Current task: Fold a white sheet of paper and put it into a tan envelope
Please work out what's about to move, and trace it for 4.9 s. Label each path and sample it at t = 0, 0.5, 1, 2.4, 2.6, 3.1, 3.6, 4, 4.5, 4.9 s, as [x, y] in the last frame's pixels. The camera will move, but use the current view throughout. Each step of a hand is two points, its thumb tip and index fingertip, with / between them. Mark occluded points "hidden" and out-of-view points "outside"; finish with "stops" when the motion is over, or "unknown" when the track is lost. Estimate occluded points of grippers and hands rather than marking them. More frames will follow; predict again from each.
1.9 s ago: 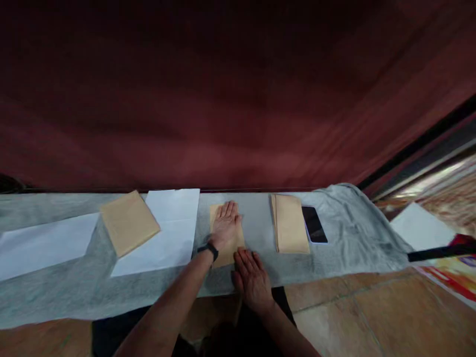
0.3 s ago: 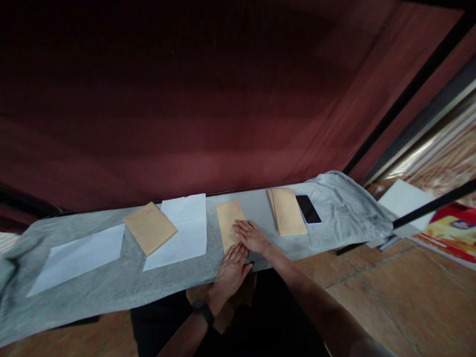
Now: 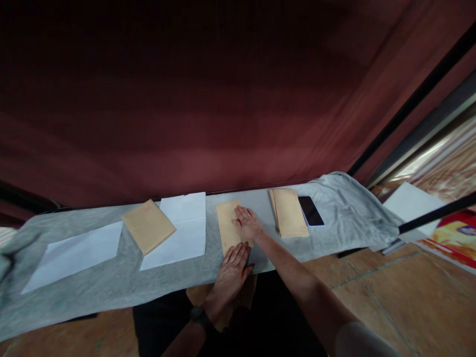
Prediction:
left hand: [251, 266]/[251, 249] [242, 258]/[242, 240] [244, 220]/[242, 208] [247, 267]/[250, 246] [247, 269]/[249, 247] [247, 273]/[245, 250] [246, 272]/[246, 250] [246, 274]/[245, 251] [248, 259]/[244, 240] [249, 235]/[240, 219]
right hand: [234, 220]/[232, 207] [245, 247]/[240, 234] [251, 258]/[244, 245] [253, 257]/[248, 245] [252, 258]/[248, 245] [248, 250]/[242, 241] [239, 227]/[238, 215] [242, 237]/[240, 223] [249, 263]/[244, 247] [248, 262]/[244, 245]

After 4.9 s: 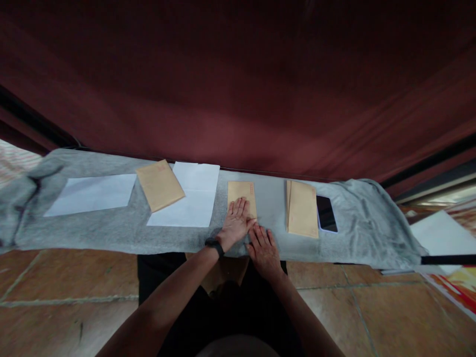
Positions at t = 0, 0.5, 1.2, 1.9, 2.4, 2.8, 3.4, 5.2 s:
tan envelope: [242, 204] [242, 204] [242, 204] [242, 204] [242, 204] [242, 204] [243, 206] [304, 210]
left hand: [255, 221]/[250, 202] [253, 221]/[251, 206] [251, 230]/[255, 217] [248, 247]/[251, 232] [247, 249]/[255, 233] [241, 250]/[247, 231] [230, 232]/[241, 227] [199, 226]/[205, 218]
right hand: [249, 245]/[249, 229] [250, 245]/[252, 228] [252, 244]/[253, 228] [245, 213]/[245, 202] [244, 206]/[247, 195] [251, 215]/[255, 203] [256, 230]/[252, 226] [295, 229]/[290, 234]

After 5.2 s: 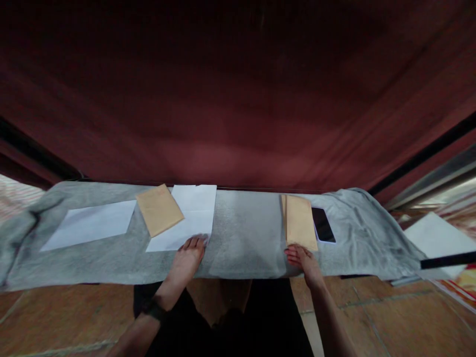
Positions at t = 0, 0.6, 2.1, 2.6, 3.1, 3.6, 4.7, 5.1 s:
white sheet of paper: [187, 215] [226, 231] [240, 221] stops
left hand: [199, 248]/[204, 239] [245, 263]/[253, 257] [233, 241]/[230, 227] [234, 241]/[232, 225] [229, 234]/[225, 218] [234, 209]/[232, 199] [223, 213]/[220, 203] [239, 249]/[241, 235]
right hand: [294, 243]/[290, 249] [253, 238]/[250, 243] [266, 236]/[266, 228] [241, 240]/[242, 227] [258, 238]/[262, 225] [240, 207]/[240, 200] [256, 213]/[262, 203] [245, 242]/[247, 228]

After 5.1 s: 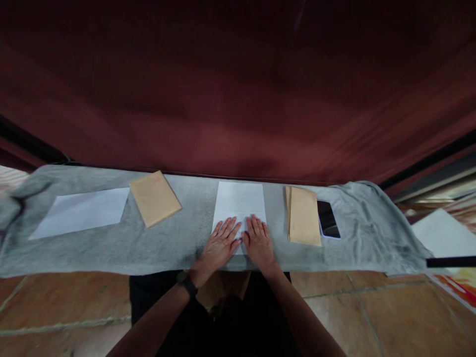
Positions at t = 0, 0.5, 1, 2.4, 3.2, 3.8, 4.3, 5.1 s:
left hand: [239, 242]/[241, 227] [232, 251]/[234, 232] [233, 254]/[239, 237] [240, 230]/[242, 216] [235, 205]/[231, 194] [221, 206]/[215, 194] [203, 235]/[217, 224] [214, 256]/[228, 246]
right hand: [245, 235]/[248, 220] [259, 243]/[265, 226] [261, 256]/[264, 238] [246, 233]/[247, 220] [245, 206]/[246, 196] [257, 205]/[262, 195] [267, 231]/[265, 219] [251, 246]/[250, 232]

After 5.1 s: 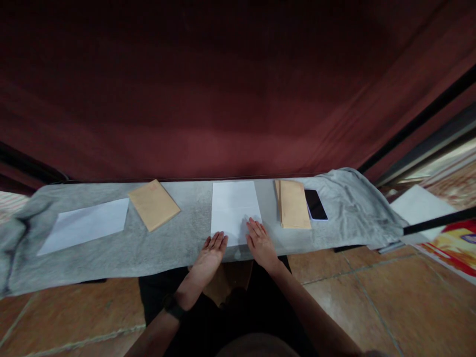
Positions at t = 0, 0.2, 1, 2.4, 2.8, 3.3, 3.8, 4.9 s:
white sheet of paper: [236, 209] [236, 209] [234, 219] [233, 216] stops
left hand: [215, 250]/[228, 241] [217, 250]/[226, 241] [210, 244]/[216, 242] [215, 226]/[216, 215] [232, 229]/[234, 215] [224, 224]/[217, 211] [213, 226]/[204, 214] [223, 213]/[216, 202]
right hand: [248, 237]/[246, 225] [228, 239]/[225, 228] [269, 239]/[260, 229] [255, 221]/[255, 214] [230, 222]/[228, 212] [240, 223]/[243, 210] [254, 222]/[259, 211] [240, 210]/[245, 200]

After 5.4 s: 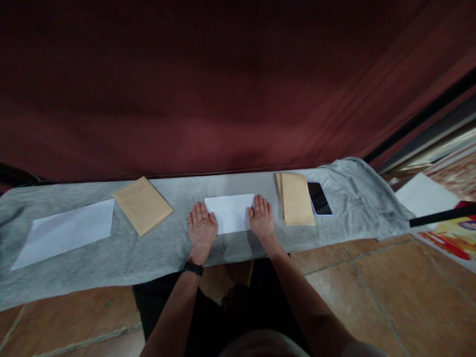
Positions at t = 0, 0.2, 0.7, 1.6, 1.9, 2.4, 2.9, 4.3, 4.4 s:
left hand: [210, 216]/[202, 205] [212, 219]/[203, 207] [229, 241]/[230, 222] [226, 231]/[219, 216] [233, 227]/[234, 211] [229, 215]/[230, 202] [224, 212]/[221, 200] [218, 222]/[211, 209] [228, 228]/[220, 211]
right hand: [250, 209]/[256, 198] [254, 211]/[258, 200] [230, 239]/[231, 223] [246, 231]/[250, 216] [229, 222]/[229, 210] [230, 210]/[230, 201] [232, 208]/[235, 197] [257, 213]/[255, 214] [257, 214]/[256, 214]

